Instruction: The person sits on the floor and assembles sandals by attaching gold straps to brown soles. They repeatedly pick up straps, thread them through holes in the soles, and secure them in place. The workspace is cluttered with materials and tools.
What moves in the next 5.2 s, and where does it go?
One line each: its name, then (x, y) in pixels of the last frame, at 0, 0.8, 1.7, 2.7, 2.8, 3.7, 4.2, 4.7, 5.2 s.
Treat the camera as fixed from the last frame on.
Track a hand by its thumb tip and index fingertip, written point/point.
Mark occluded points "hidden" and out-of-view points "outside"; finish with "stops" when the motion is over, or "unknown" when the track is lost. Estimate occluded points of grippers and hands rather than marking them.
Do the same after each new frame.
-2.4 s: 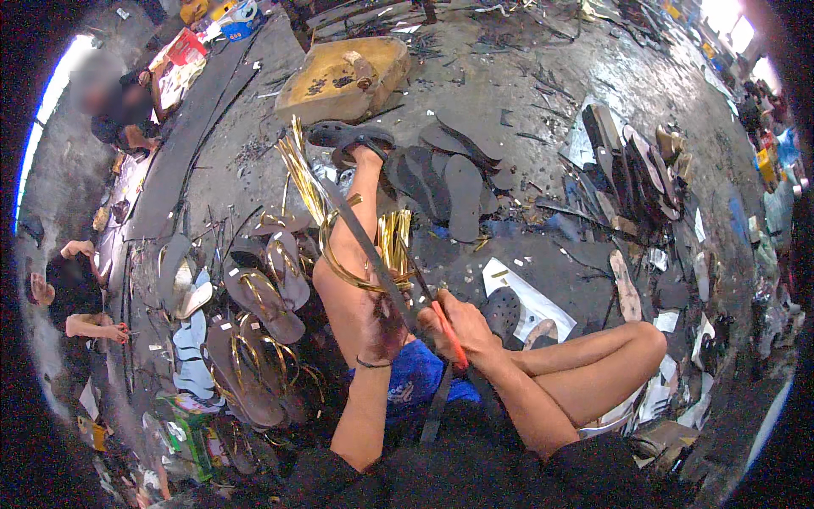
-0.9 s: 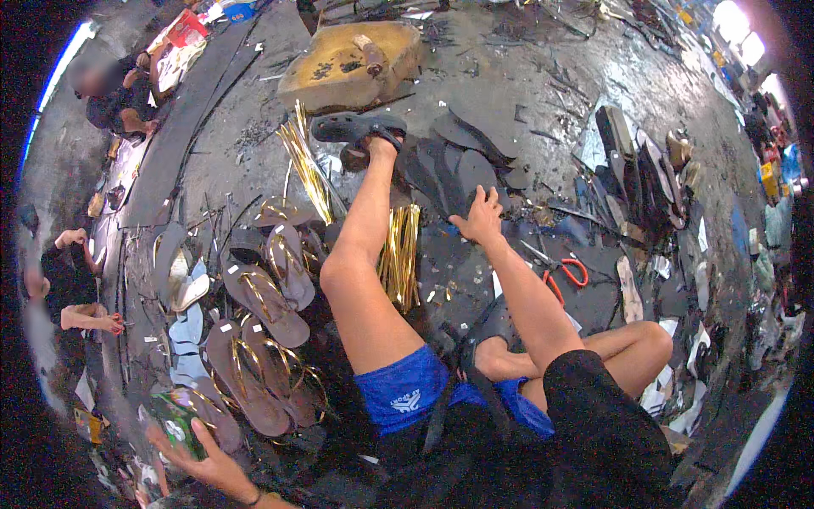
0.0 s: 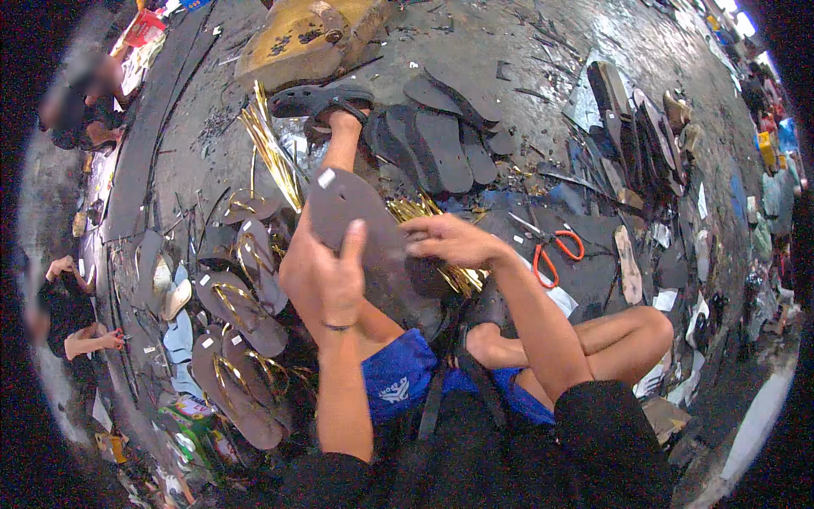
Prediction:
brown sandal sole: (375, 248) (387, 402) (387, 402) (393, 361) (399, 363) (402, 369) (451, 370) (411, 303) (413, 277)
pair of gold straps: hidden (439, 309) (430, 317) (480, 354) (482, 355) (439, 362) (502, 358) (462, 276) (476, 237)
left hand: (360, 234)/(327, 215) (370, 301)/(357, 275) (419, 304)/(415, 286) (402, 363)/(378, 340) (406, 365)/(385, 346) (402, 367)/(391, 355) (447, 382)/(436, 372) (432, 345)/(405, 324) (439, 341)/(422, 305)
right hand: (417, 235)/(406, 219) (424, 298)/(424, 290) (437, 328)/(434, 308) (422, 358)/(424, 342) (431, 361)/(433, 345) (420, 368)/(424, 354) (475, 377)/(465, 360) (483, 296)/(483, 285) (465, 331)/(464, 319)

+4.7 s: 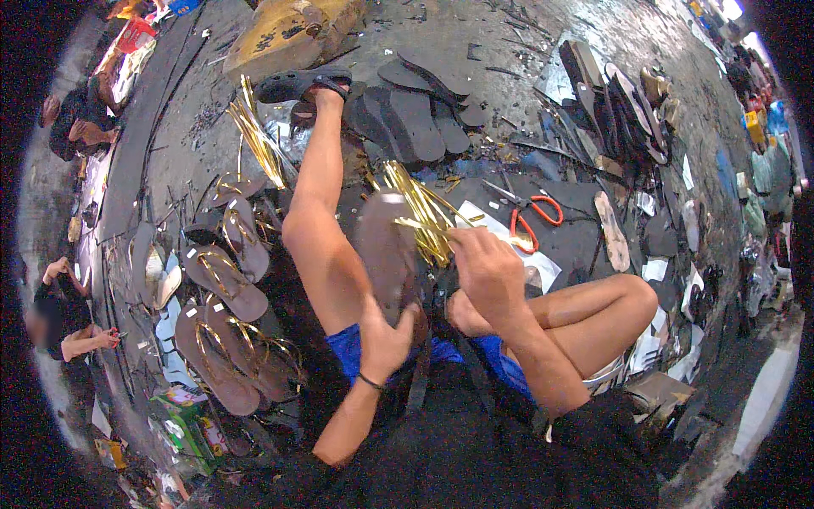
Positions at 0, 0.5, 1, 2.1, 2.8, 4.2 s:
brown sandal sole: (388, 261) (384, 224) (386, 223) (392, 230) (398, 274) (384, 280)
pair of gold straps: (435, 229) (444, 184) (446, 197) (402, 204) (440, 264) (420, 272)
left hand: (410, 305)/(383, 284) (411, 289)/(395, 254) (414, 290)/(399, 265) (398, 280)/(395, 250) (389, 331)/(380, 292) (388, 315)/(368, 288)
right hand: (457, 249)/(457, 237) (437, 278)/(436, 268) (435, 289)/(439, 277) (426, 276)/(418, 266) (458, 242)/(458, 221) (456, 267)/(461, 239)

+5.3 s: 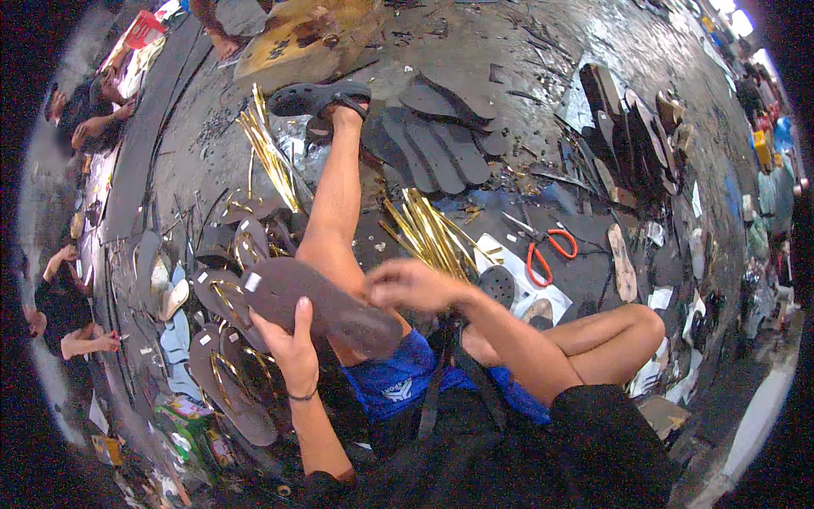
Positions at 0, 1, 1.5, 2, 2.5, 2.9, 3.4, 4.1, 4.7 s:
brown sandal sole: (320, 307) (380, 368) (380, 368) (380, 365) (381, 360) (382, 348) (427, 355) (405, 335) (400, 257)
pair of gold straps: hidden (431, 293) (418, 300) (430, 300) (451, 348) (441, 349) (476, 357) (469, 323) (461, 262)
left hand: (313, 313)/(265, 292) (403, 242)/(394, 217) (403, 254)/(391, 227) (361, 308)/(333, 290) (378, 362)/(359, 341) (382, 366)/(371, 353) (421, 376)/(419, 357) (384, 379)/(382, 355) (424, 313)/(413, 290)
right hand: (395, 272)/(392, 263) (445, 314)/(443, 297) (432, 330)/(425, 313) (422, 307)/(423, 286) (390, 359)/(398, 347) (393, 361)/(399, 344) (442, 370)/(441, 357) (514, 294)/(517, 290) (455, 303)/(461, 292)

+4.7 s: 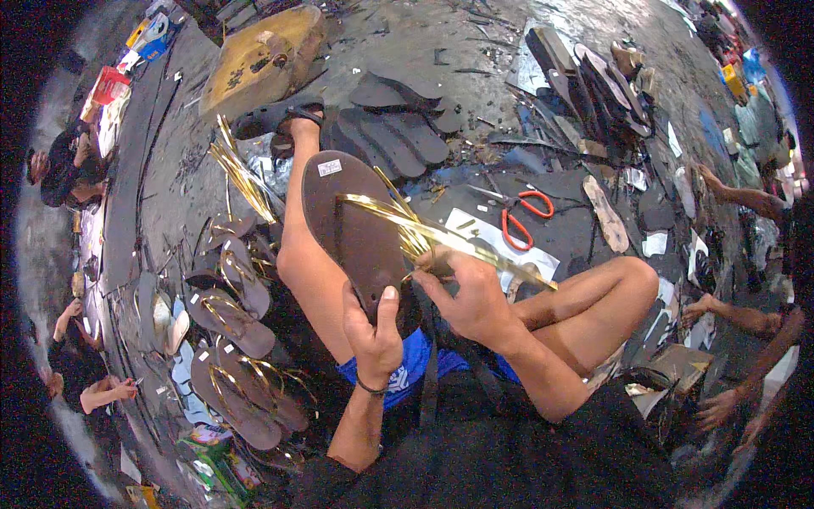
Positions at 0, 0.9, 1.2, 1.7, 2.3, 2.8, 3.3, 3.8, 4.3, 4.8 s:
red-handled scissors: (515, 210) (515, 210) (515, 210) (515, 210) (515, 210) (515, 210) (507, 206) (428, 294) (465, 263) (539, 206)
brown sandal sole: (356, 235) (387, 295) (364, 338) (382, 348) (409, 292) (428, 309) (320, 232) (321, 234) (345, 225) (406, 238)
pair of gold straps: (420, 232) (439, 276) (401, 340) (414, 356) (431, 277) (426, 286) (297, 237) (293, 245) (328, 220) (401, 221)
left hand: (389, 286)/(376, 267) (361, 335)/(349, 313) (369, 338)/(361, 327) (393, 356)/(385, 335) (382, 346)/(372, 317) (428, 329)/(426, 310) (322, 254)/(337, 231) (336, 247)/(342, 222) (357, 242)/(350, 228) (409, 252)/(400, 240)
right hand: (421, 273)/(426, 261) (473, 227)/(469, 211) (410, 326)/(404, 314) (408, 348)/(409, 337) (429, 258)/(440, 231) (412, 259)/(418, 232) (514, 221)/(524, 201) (405, 292)/(420, 289) (457, 252)/(471, 259) (441, 265)/(430, 259)

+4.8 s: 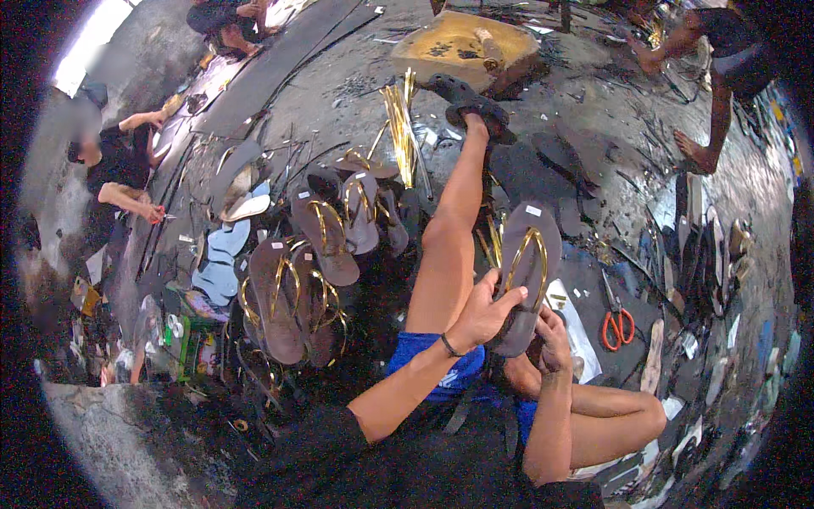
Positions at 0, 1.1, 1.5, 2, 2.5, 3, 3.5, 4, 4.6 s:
brown sandal sole: hidden (440, 239) (434, 328) (444, 351) (444, 351) (444, 351) (443, 332) (459, 313) (464, 318)
pair of gold straps: hidden (546, 234) (540, 262) (517, 303) (516, 304) (514, 299) (524, 299) (546, 336) (536, 346)
left hand: (522, 288)/(518, 274) (420, 231)/(397, 201) (429, 298)/(411, 255) (504, 244)/(501, 222) (502, 251)/(498, 224) (495, 249)/(493, 227) (457, 297)/(433, 258) (459, 317)/(454, 289) (457, 327)/(458, 304)
right hand: (532, 313)/(524, 303) (501, 245)/(501, 234) (533, 273)/(540, 274) (517, 326)/(509, 320) (515, 340)/(509, 327) (512, 341)/(519, 322) (503, 298)/(510, 286) (485, 315)/(492, 307) (480, 327)/(487, 321)

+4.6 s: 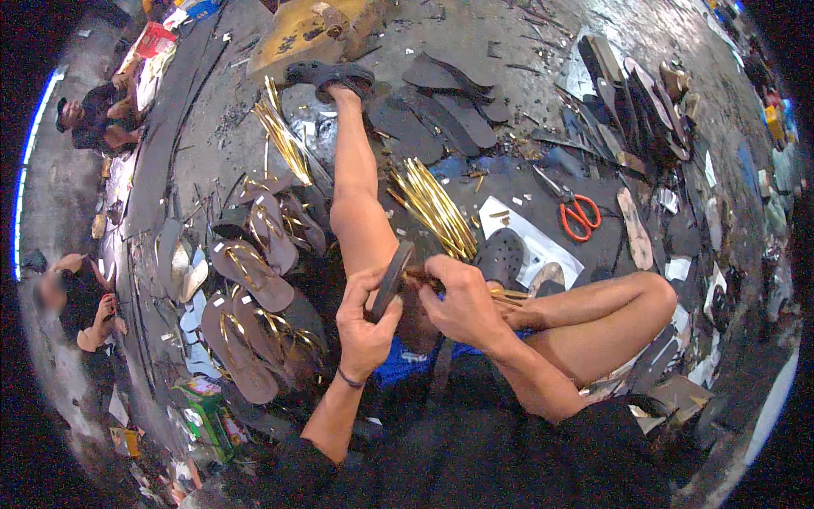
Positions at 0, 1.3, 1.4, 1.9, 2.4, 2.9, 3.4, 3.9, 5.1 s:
brown sandal sole: (396, 288) (467, 304) (472, 286) (417, 243) (420, 201) (427, 213) (377, 259) (405, 309) (458, 281)
pair of gold straps: (471, 288) (524, 307) (504, 293) (468, 206) (482, 173) (472, 190) (421, 278) (439, 315) (476, 254)
left hand: (392, 300)/(380, 278) (450, 318)/(447, 299) (457, 306)/(449, 289) (434, 273)/(417, 256) (437, 256)/(427, 235) (433, 264)/(423, 242) (335, 278)/(326, 260) (416, 317)/(411, 297) (419, 330)/(407, 292)
right hand: (413, 291)/(419, 280) (481, 313)/(479, 297) (488, 300)/(491, 280) (497, 229)/(501, 222) (466, 253)/(473, 241) (454, 271)/(457, 259) (502, 217)/(494, 208) (431, 309)/(440, 304) (496, 243)/(496, 229)

